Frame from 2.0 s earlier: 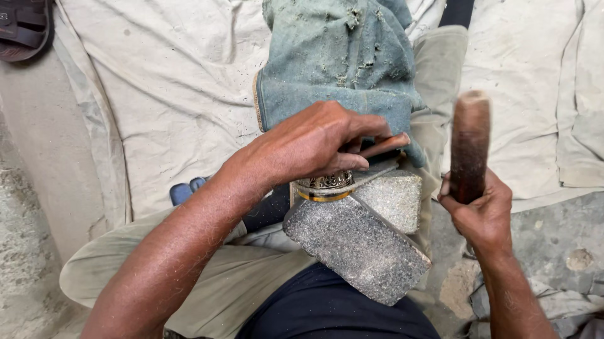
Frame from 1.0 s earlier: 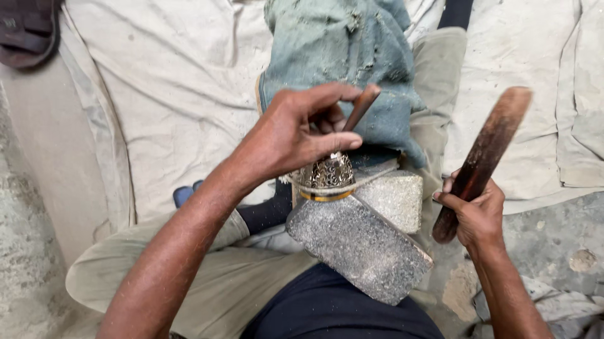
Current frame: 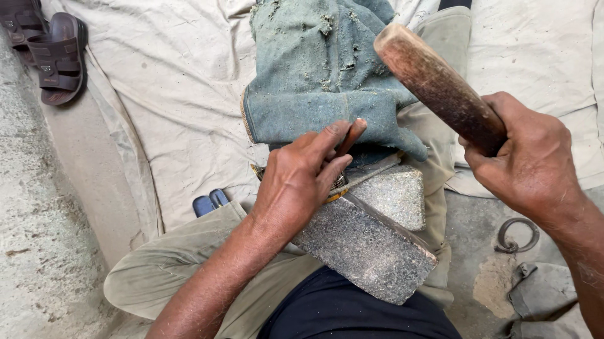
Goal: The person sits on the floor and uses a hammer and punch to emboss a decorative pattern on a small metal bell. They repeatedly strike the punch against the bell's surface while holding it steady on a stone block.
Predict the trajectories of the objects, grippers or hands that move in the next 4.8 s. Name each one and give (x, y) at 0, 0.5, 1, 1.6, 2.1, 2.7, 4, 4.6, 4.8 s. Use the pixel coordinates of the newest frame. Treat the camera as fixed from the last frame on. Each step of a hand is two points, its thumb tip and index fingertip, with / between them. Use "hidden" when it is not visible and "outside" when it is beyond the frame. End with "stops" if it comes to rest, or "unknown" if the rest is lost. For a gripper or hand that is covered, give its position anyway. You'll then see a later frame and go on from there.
wooden mallet stick: (445, 92) (409, 112) (417, 98) (409, 115) (435, 106) (421, 132) (492, 132) (472, 150) (435, 153)
copper-colored punch: (350, 137) (327, 132) (325, 131) (332, 127) (343, 132) (349, 138) (354, 149) (352, 156) (349, 158)
left hand: (349, 162)/(347, 119) (330, 157)/(324, 116) (327, 157)/(322, 116) (329, 154)/(332, 111) (339, 158)/(347, 120) (342, 163)/(353, 127) (346, 171)/(360, 131) (343, 176)/(359, 141) (341, 178)/(352, 146)
right hand: (476, 145)/(479, 126) (454, 143)/(452, 128) (437, 143)/(439, 129) (439, 149)/(437, 129) (441, 149)/(444, 134) (438, 159)/(440, 147) (435, 172)/(441, 165) (431, 175)/(440, 161) (433, 177)/(436, 168)

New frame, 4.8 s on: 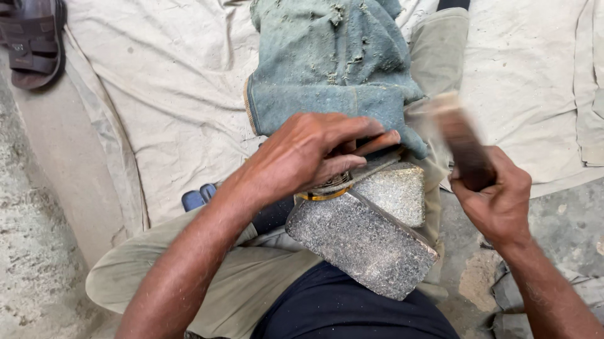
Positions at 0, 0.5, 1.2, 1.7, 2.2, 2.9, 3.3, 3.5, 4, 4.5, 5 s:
wooden mallet stick: (462, 144) (470, 135) (461, 195) (481, 160) (437, 131) (433, 132) (427, 146) (425, 151) (488, 135) (426, 141) (440, 136)
copper-colored punch: (376, 144) (376, 153) (371, 177) (339, 147) (343, 147) (341, 151) (342, 155) (342, 158) (336, 140) (348, 140) (346, 145)
left hand: (365, 168)/(381, 130) (363, 175)/(379, 141) (360, 175)/(374, 170) (338, 176)/(346, 137) (341, 172)/(347, 130) (335, 177)/(345, 138) (336, 180)/(346, 143) (334, 182)/(346, 144) (331, 167)/(339, 126) (340, 168)/(350, 130) (339, 176)/(352, 134)
right hand: (458, 171)/(464, 160) (440, 182)/(447, 172) (430, 196)/(441, 196) (431, 191)/(443, 177) (460, 164)/(468, 151) (445, 169)/(450, 155) (446, 179)/(451, 164) (443, 181)/(446, 164) (435, 184)/(447, 163) (427, 189)/(426, 174) (433, 187)/(434, 176)

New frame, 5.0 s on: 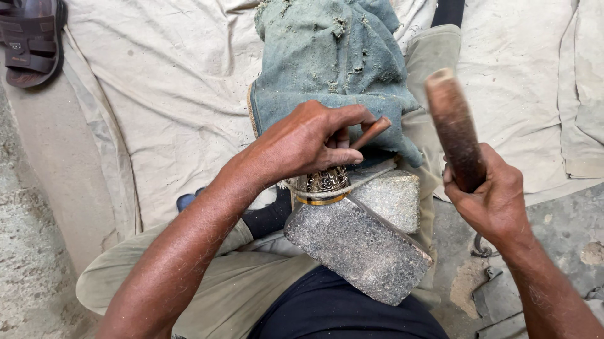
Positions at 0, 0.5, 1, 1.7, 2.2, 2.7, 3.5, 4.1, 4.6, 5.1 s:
wooden mallet stick: (457, 132) (485, 132) (438, 153) (437, 162) (442, 170) (432, 175) (472, 184) (484, 178) (464, 143) (493, 142)
copper-colored punch: (369, 135) (369, 137) (368, 146) (370, 159) (371, 164) (372, 171) (377, 175) (368, 162) (361, 157) (362, 164)
left hand: (361, 166)/(375, 124) (361, 167)/(376, 124) (359, 174)/(378, 132) (359, 185)/(378, 149) (358, 188)/(379, 154) (358, 194)/(382, 160) (363, 195)/(387, 164) (363, 185)/(370, 153) (361, 184)/(357, 159) (356, 187)/(358, 161)
right hand: (448, 183)/(450, 171) (450, 180)/(455, 165) (445, 189)/(446, 176) (435, 196)/(442, 184) (435, 201)/(440, 191) (431, 208)/(435, 197) (432, 210)/(441, 201) (437, 204)/(458, 181) (437, 184)/(443, 161) (445, 178)/(459, 154)

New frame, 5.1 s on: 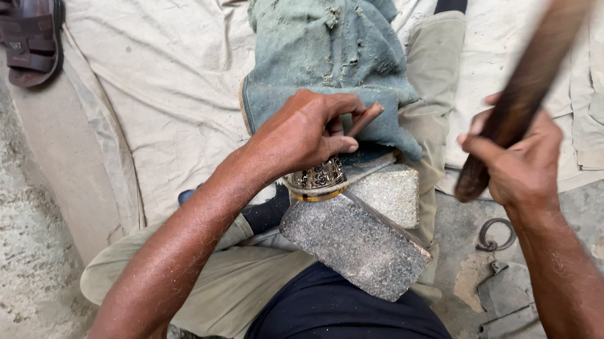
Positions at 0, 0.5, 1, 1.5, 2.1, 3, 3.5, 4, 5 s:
wooden mallet stick: (525, 89) (539, 113) (465, 105) (495, 104) (456, 105) (442, 150) (489, 159) (433, 210) hidden
copper-colored punch: (363, 121) (366, 124) (367, 124) (355, 125) (359, 128) (368, 145) (367, 150) (245, 153) hidden
engraved metal bell: (317, 175) (317, 175) (317, 175) (317, 175) (317, 175) (317, 175) (317, 175) (317, 175) (307, 193)
dark gray stone slab: (355, 245) (355, 245) (355, 245) (355, 245) (355, 245) (355, 245) (355, 245) (355, 245) (334, 256)
left hand: (357, 149)/(359, 118) (356, 152)/(371, 116) (357, 152)/(366, 117) (355, 152)/(353, 117) (355, 156)/(355, 126) (354, 170)/(369, 134) (357, 172)/(375, 137) (263, 168)/(257, 144) (304, 232)/(297, 186)
right hand: (463, 140)/(480, 109) (476, 136)/(507, 111) (461, 157)/(464, 128) (461, 158)/(467, 125) (455, 164)/(453, 145) (431, 192)/(436, 182) (436, 192)/(439, 175) (425, 224)/(437, 199) (327, 332)/(336, 331)

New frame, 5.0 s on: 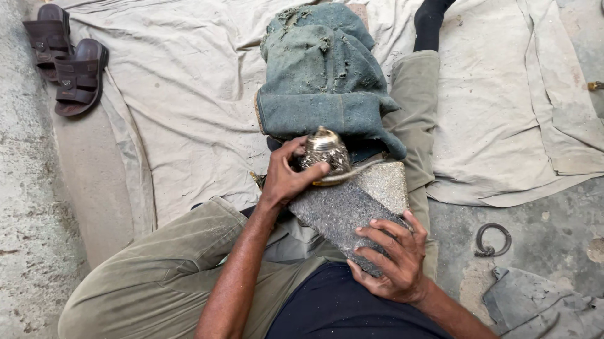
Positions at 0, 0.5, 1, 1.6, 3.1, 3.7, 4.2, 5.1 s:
copper-colored punch: hidden hidden hidden (304, 185) hidden hidden (276, 160) (348, 150)
engraved metal bell: (326, 154) (331, 144) (337, 139) (329, 141) stops
dark gray stone slab: (349, 223) (353, 215) (358, 210) (357, 218) stops
worn folded denim cloth: (323, 77) (323, 77) (323, 77) (323, 77) (327, 55) (322, 78) (330, 90) (330, 90)
left hand: (328, 165)/(320, 136) (336, 157)/(315, 131) (329, 146)/(314, 121) (332, 165)/(331, 155) (309, 91)/(279, 50) (305, 118)/(275, 76) (293, 153)/(295, 141) (354, 160)/(349, 143)
right hand: (349, 259)/(358, 251) (358, 257)/(370, 245) (386, 241)/(397, 230) (411, 196)/(415, 183) (358, 96)/(361, 68) (360, 126)/(364, 86) (354, 153)/(350, 138) (434, 187)/(439, 173)

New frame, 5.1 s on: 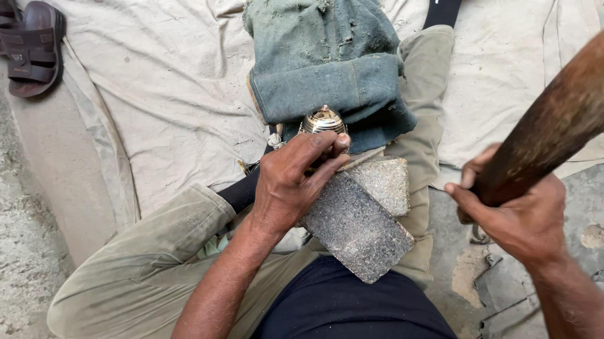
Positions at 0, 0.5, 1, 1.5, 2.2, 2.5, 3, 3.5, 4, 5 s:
wooden mallet stick: (543, 132) (391, 147) (415, 124) (375, 137) (350, 120) (350, 122) (356, 124) (356, 150) (340, 134) (320, 137)
copper-colored punch: (338, 146) (336, 150) (334, 154) (326, 160) (313, 158) (311, 159) (306, 161) (292, 170) (296, 157) (283, 157)
left hand: (346, 161)/(340, 136) (337, 170)/(335, 141) (337, 171)/(337, 144) (334, 169)/(326, 145) (320, 173)/(313, 152) (317, 172)/(308, 148) (312, 176)/(304, 155) (311, 172)/(296, 162) (304, 171)/(294, 154) (294, 170)/(283, 149)
right hand: (456, 194)/(465, 175) (445, 160)/(447, 135) (452, 169)/(458, 145) (436, 157)/(436, 130) (419, 160)/(418, 132) (416, 154)/(410, 131) (422, 155)/(424, 138) (427, 170)/(418, 145) (410, 160)/(407, 134) (393, 158)/(391, 130)

